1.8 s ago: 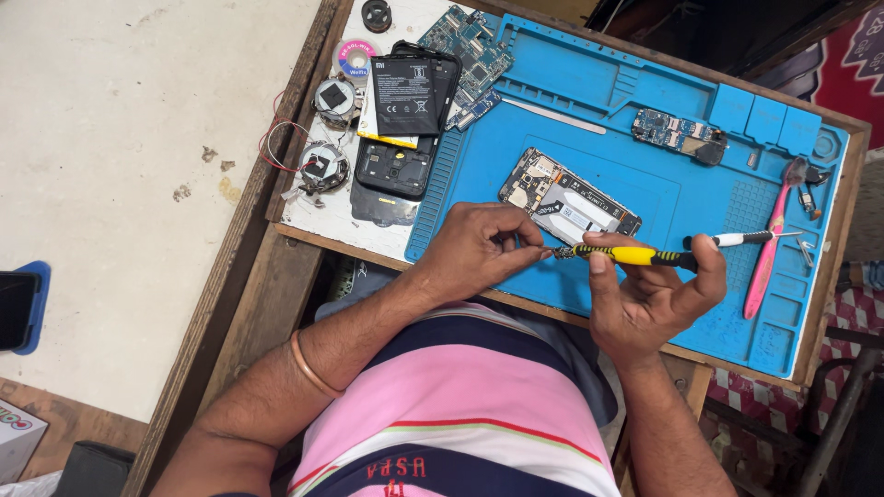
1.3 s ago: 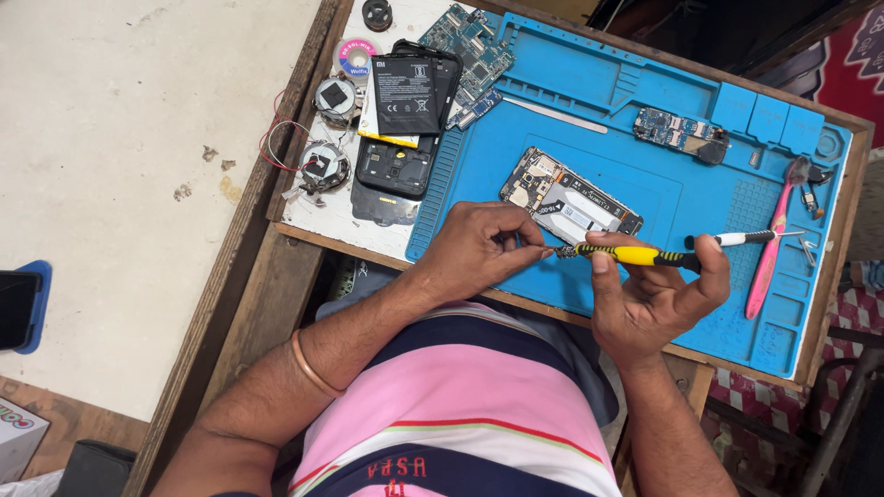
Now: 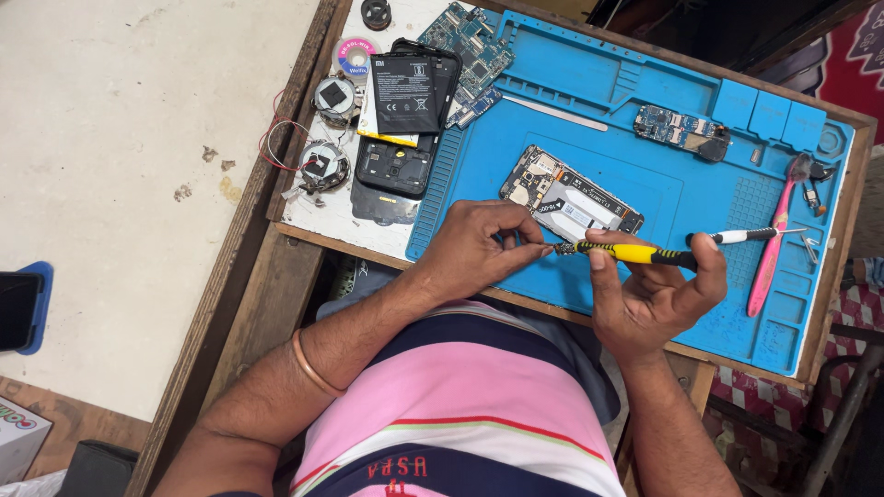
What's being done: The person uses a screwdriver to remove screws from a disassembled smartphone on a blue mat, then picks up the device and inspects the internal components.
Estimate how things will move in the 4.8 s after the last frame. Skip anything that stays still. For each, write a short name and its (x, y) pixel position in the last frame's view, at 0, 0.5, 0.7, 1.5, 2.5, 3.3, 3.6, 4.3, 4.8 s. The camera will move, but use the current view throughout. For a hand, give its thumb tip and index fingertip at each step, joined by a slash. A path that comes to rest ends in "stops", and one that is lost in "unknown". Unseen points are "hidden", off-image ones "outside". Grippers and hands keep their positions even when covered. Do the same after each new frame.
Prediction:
yellow and black screwdriver: (631, 253) (622, 259) (636, 249) (648, 247) (652, 254) (658, 252) (654, 255) (750, 217) (722, 211)
left hand: (548, 252)/(537, 248) (544, 250)/(537, 246) (549, 251)/(539, 244) (549, 251)/(544, 246) (550, 253)/(547, 242) (549, 257)/(551, 245) (550, 256)/(550, 245) (553, 254)/(554, 229) (555, 250)/(549, 241)
right hand: (597, 254)/(691, 235) (585, 258)/(671, 249) (599, 247)/(695, 236) (613, 245)/(710, 228) (615, 251)/(716, 242) (620, 250)/(728, 235) (613, 253)/(718, 239) (707, 221)/(839, 208) (691, 210)/(783, 189)

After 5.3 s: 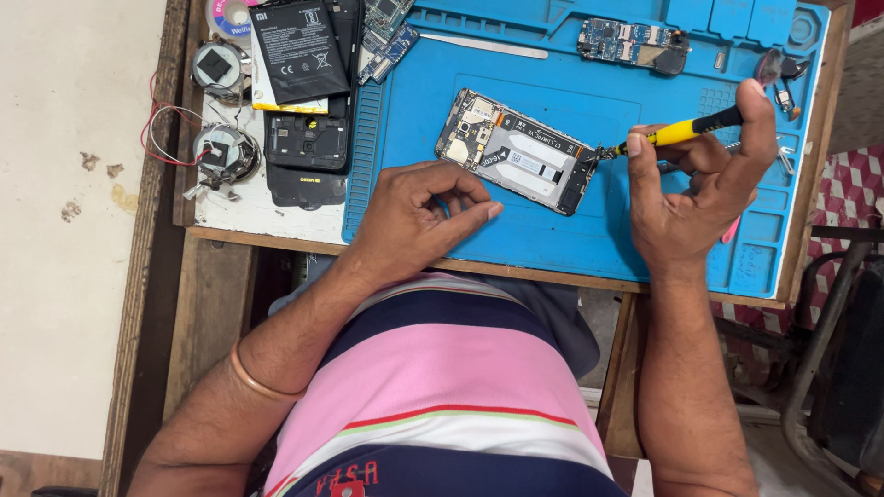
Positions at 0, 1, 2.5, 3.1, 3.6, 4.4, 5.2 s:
yellow and black screwdriver: (673, 134) (648, 135) (673, 127) (646, 128) (655, 131) (640, 137) (617, 146)
right hand: (643, 134)/(742, 103) (613, 146)/(695, 94) (629, 138)/(738, 99) (610, 143)/(711, 96) (608, 148)/(734, 99) (602, 154)/(701, 101) (579, 154)/(654, 106)

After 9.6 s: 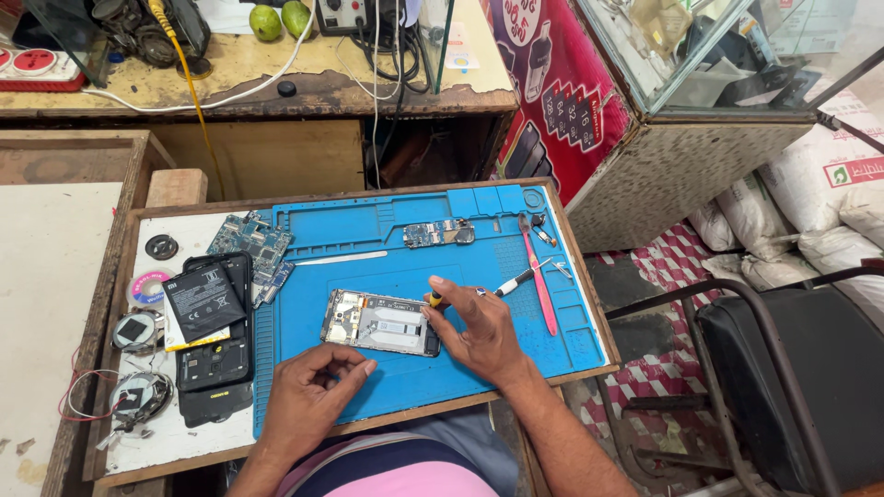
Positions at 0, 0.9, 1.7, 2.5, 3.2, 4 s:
yellow and black screwdriver: (434, 298) (428, 299) (431, 299) (444, 294) (455, 282) (482, 279)
left hand: (369, 369)/(363, 365) (367, 370)/(362, 366) (370, 372)/(365, 367) (226, 399)/(190, 368) (154, 422)/(124, 402) (398, 388)/(382, 367)
right hand: (427, 313)/(435, 277) (424, 317)/(427, 280) (418, 311)/(426, 275) (432, 314)/(443, 273) (430, 297)/(451, 257) (467, 292)/(459, 271)

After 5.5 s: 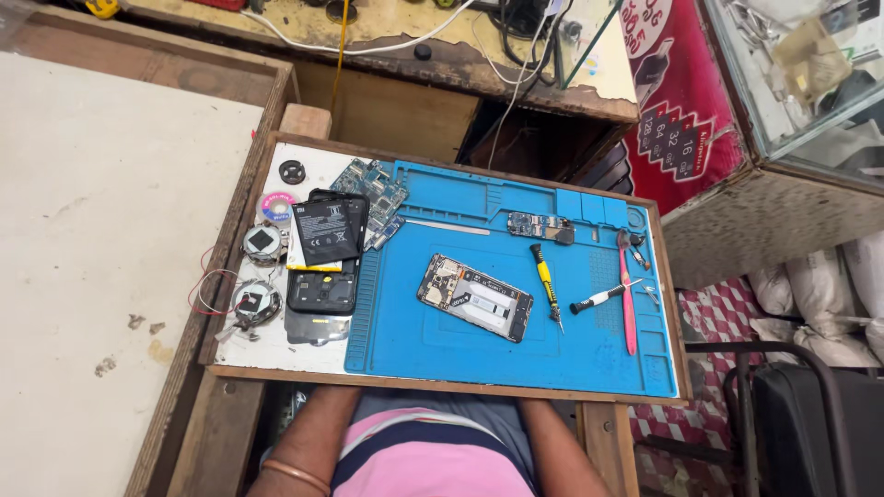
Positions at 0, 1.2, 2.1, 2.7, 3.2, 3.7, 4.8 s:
wooden work tray with blue mat: (453, 268) (453, 268) (453, 268) (453, 268) (478, 277) (474, 284) (472, 282)
left hand: (392, 311)/(389, 288) (407, 402)/(398, 391) (405, 454)/(418, 407) (410, 448)/(438, 403) (385, 155)/(369, 145) (391, 173)/(368, 171) (396, 175)/(370, 163)
right hand: (494, 334)/(495, 321) (508, 440)/(499, 418) (661, 328)/(686, 308) (672, 335)/(671, 308) (676, 329)/(674, 306) (728, 361)/(667, 346) (790, 338)/(788, 336)

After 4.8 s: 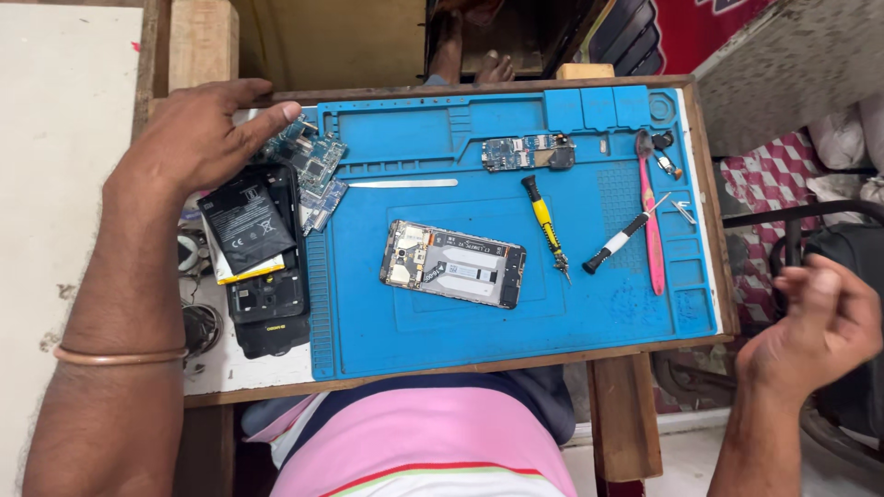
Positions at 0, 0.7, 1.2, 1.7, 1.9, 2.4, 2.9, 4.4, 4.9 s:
disassembled smartphone: (453, 264) (453, 264) (453, 264) (453, 264) (453, 264) (440, 265) (434, 262) (438, 258) (426, 256)
left hand: (294, 110)/(259, 87) (442, 310)/(433, 269) (323, 265)/(298, 238) (401, 329)/(391, 309) (399, 329)/(392, 307) (408, 341)/(391, 260) (397, 338)/(382, 263) (395, 317)/(392, 258) (407, 342)/(408, 322)
right hand: (827, 272)/(822, 265) (624, 211)/(649, 192) (669, 211)/(704, 172) (671, 173)/(688, 137) (668, 169)/(689, 132) (671, 152)/(668, 132) (665, 149)/(671, 141) (671, 173)/(680, 137) (663, 182)/(661, 174)

